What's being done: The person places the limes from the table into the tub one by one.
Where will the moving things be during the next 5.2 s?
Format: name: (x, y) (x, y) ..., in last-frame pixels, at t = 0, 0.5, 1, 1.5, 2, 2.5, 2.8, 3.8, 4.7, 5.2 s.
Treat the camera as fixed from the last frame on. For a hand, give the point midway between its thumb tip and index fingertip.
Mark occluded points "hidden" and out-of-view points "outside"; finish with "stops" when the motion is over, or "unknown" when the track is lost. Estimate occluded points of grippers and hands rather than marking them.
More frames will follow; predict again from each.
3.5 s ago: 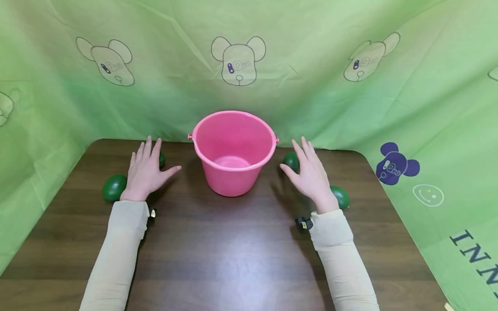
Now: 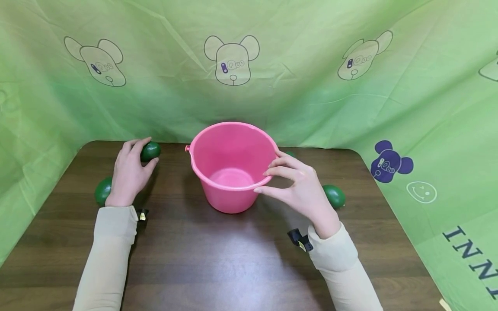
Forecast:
pink plastic tub: (233, 167) (236, 182) (233, 194) stops
green lime: (150, 151) (149, 151) (148, 151) (150, 150) (151, 148) (155, 145) (160, 144) (177, 145) (190, 152) (199, 158)
left hand: (167, 148) (167, 147) (166, 146) (168, 145) (170, 144) (174, 141) (180, 141) (195, 144) (207, 152) (216, 160)
right hand: (275, 185) (279, 204) (279, 222) (275, 195) (278, 188) stops

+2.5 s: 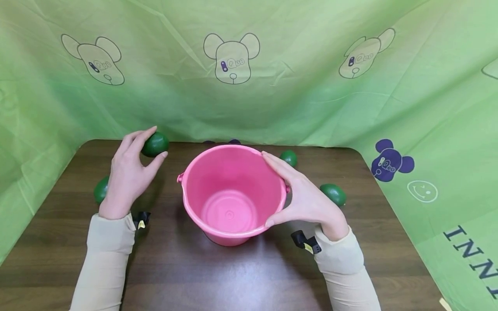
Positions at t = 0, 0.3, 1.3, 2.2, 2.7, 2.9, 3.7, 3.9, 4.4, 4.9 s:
green lime: (154, 144) (159, 144) (175, 146) (187, 153) (196, 159) (198, 162) (207, 171) (211, 175) (216, 183) (215, 185)
left hand: (174, 140) (180, 141) (195, 144) (206, 152) (216, 160) (219, 163) (229, 172) (232, 178) (237, 186) (237, 189)

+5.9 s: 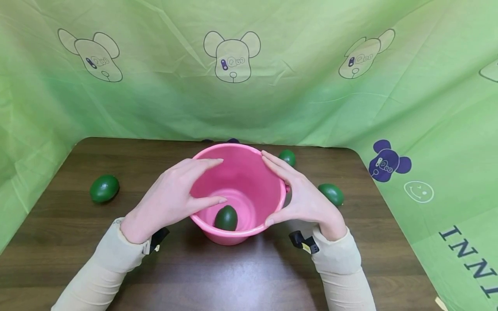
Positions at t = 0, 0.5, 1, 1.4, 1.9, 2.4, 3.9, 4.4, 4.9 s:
left hand: (235, 182) (227, 173) (214, 165) (199, 156) (186, 150) (170, 146) (129, 138) (128, 147) (129, 162)

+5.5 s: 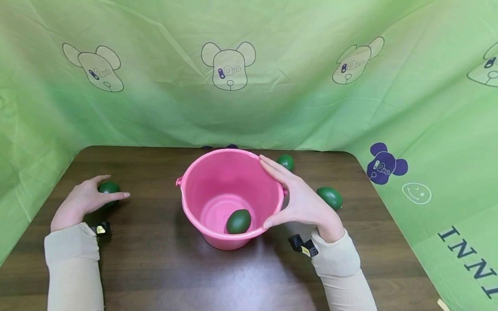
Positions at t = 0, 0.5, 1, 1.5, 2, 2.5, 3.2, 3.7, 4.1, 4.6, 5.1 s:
green lime: (107, 194) (108, 192) (109, 189) (114, 183) (116, 178) (119, 174) (120, 172) (123, 170) (127, 168) (135, 163) (140, 157)
left hand: (131, 184) (127, 188) (129, 185) (134, 179) (136, 173) (136, 169) (139, 167) (144, 165) (147, 163) (154, 157) (160, 153)

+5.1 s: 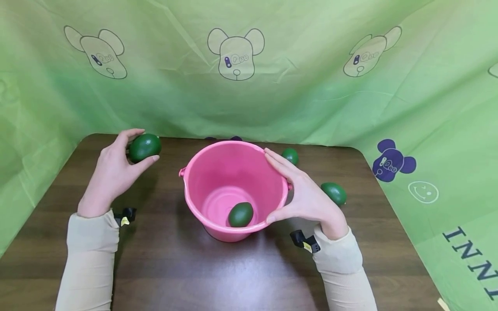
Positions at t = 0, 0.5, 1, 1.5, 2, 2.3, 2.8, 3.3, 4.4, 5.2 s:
green lime: (144, 148) (150, 144) (157, 142) (166, 142) (177, 145) (182, 145) (190, 148) (198, 150) (216, 165) (218, 175)
left hand: (163, 144) (171, 141) (177, 140) (187, 141) (199, 145) (203, 145) (208, 148) (216, 151) (236, 168) (238, 179)

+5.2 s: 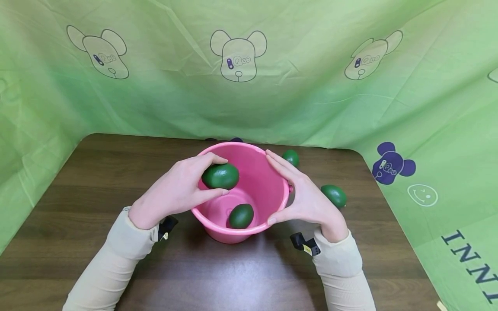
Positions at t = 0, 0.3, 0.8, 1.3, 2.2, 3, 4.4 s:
green lime: (220, 176) (220, 177) (220, 177) (216, 209) stops
left hand: (239, 180) (239, 180) (239, 179) (241, 173) (239, 168) (234, 165) (229, 183)

